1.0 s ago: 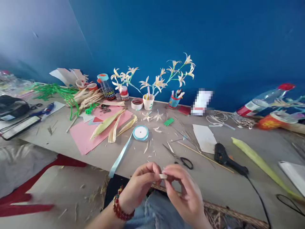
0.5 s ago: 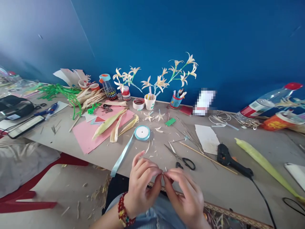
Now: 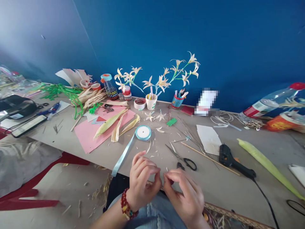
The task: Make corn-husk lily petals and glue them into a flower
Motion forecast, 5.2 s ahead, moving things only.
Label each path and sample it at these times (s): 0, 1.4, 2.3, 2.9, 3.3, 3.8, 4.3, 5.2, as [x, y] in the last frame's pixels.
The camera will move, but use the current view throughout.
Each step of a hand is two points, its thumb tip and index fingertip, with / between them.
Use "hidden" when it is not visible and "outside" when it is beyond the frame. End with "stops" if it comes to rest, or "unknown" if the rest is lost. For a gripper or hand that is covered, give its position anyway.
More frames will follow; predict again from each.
small corn-husk petal: [162, 177] [168, 175] [168, 174] [169, 184] [170, 189] [173, 190] [174, 184] [167, 179]
left hand: [154, 171]/[159, 174] [164, 175]/[163, 179] [163, 171]/[163, 175] [168, 181]/[166, 187] [170, 185]/[166, 188] [173, 190]/[169, 192] [173, 184]/[170, 188] [162, 176]/[160, 181]
right hand: [169, 176]/[167, 180] [173, 176]/[171, 168] [172, 175]/[172, 182] [171, 180]/[172, 186] [170, 184]/[174, 190] [175, 187]/[176, 192] [177, 179]/[176, 184] [172, 173]/[173, 179]

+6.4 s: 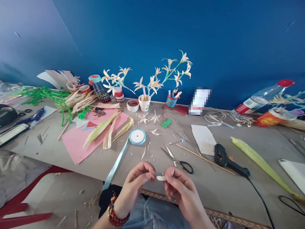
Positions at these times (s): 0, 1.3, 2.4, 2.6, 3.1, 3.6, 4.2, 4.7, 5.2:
small corn-husk petal: [161, 178] [157, 179] [156, 172] [156, 170] stops
black-handled scissors: [177, 162] [177, 162] [181, 166] [180, 173] [165, 187] [164, 187] [163, 187] [164, 187] [180, 169]
right hand: [167, 173]/[168, 181] [160, 176]/[162, 185] [187, 174]/[189, 174] [185, 180]/[182, 180] [179, 201]/[169, 196] [174, 203]/[167, 198] [174, 203]/[167, 197] [171, 201]/[167, 195] [184, 176]/[186, 174]

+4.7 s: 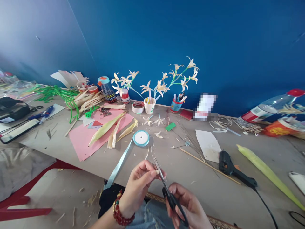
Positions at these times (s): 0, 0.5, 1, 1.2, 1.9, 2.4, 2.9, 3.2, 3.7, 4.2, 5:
small corn-husk petal: [157, 172] [158, 173] [168, 186] [165, 188] [149, 172] [148, 172] [149, 172] [149, 172] [149, 172] [149, 163] [163, 178]
black-handled scissors: [167, 190] [183, 173] stops
small corn-husk petal: hidden hidden hidden hidden hidden hidden hidden hidden [158, 129] [154, 154] [164, 178]
left hand: [157, 170]/[154, 175] [157, 170]/[155, 174] [170, 187]/[164, 187] [166, 187]/[161, 188] [148, 175]/[149, 181] [148, 176]/[149, 183] [148, 176]/[149, 183] [149, 177]/[149, 182] [147, 175]/[150, 179] [144, 161]/[151, 165] [163, 178]/[161, 183]
right hand: [174, 204]/[169, 199] [187, 181]/[189, 179] [172, 185]/[171, 185] [167, 190]/[170, 195] [155, 129]/[156, 128] [158, 128]/[155, 130] [154, 129]/[155, 128] [155, 129]/[157, 129] [156, 129]/[156, 127] [161, 152]/[155, 152] [163, 175]/[168, 179]

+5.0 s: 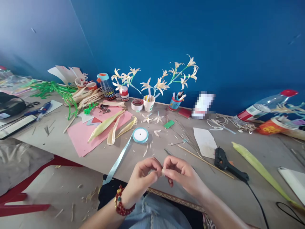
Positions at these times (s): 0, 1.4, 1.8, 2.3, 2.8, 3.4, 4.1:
small corn-husk petal: [162, 172] [163, 179] [164, 177] [165, 178] [164, 174] [163, 176] [164, 182]
small corn-husk petal: [163, 172] [164, 177] [165, 176] [166, 176] [165, 172] [164, 174] [165, 180]
left hand: [162, 172]/[160, 177] [163, 179]/[160, 182] [164, 179]/[162, 181] [164, 179]/[163, 183] [162, 175]/[160, 179] [162, 178]/[159, 180] [163, 184]/[160, 186]
right hand: [162, 169]/[167, 173] [163, 174]/[168, 178] [163, 174]/[168, 178] [165, 173]/[170, 179] [164, 175]/[167, 179] [166, 180]/[166, 183] [165, 182]/[167, 183]

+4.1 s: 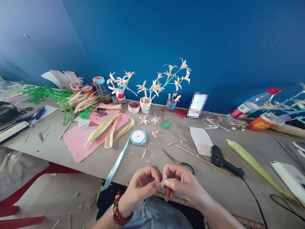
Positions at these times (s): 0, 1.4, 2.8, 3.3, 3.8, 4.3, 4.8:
small corn-husk petal: [163, 182] [163, 191] hidden hidden hidden hidden hidden
small corn-husk petal: [164, 181] [164, 191] hidden hidden hidden hidden hidden
wide dried corn husk: [110, 136] [110, 136] [110, 136] [113, 133] [109, 138] [127, 151] [131, 146]
left hand: [162, 184]/[159, 187] [160, 194]/[156, 193] [125, 159]/[125, 170] [110, 139]/[111, 135] [108, 148]/[109, 141] [124, 165]/[125, 155] [123, 150]/[117, 157]
right hand: [164, 182]/[166, 183] [167, 189]/[169, 190] unknown

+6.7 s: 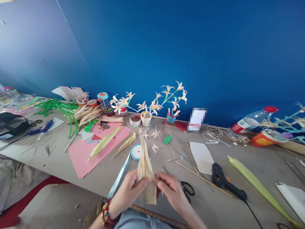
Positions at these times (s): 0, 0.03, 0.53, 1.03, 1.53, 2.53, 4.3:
wide dried corn husk: [146, 170] [147, 171] [147, 169] [150, 168] [153, 168] [147, 177] [125, 152]
left hand: [150, 177]/[151, 181] [150, 177]/[151, 180] [148, 174]/[149, 175] [139, 179]/[148, 172] [148, 172]/[146, 174] [156, 174]/[154, 165] [124, 143]/[121, 134]
right hand: [154, 177]/[158, 191] [154, 176]/[158, 191] [155, 175]/[157, 184] unknown

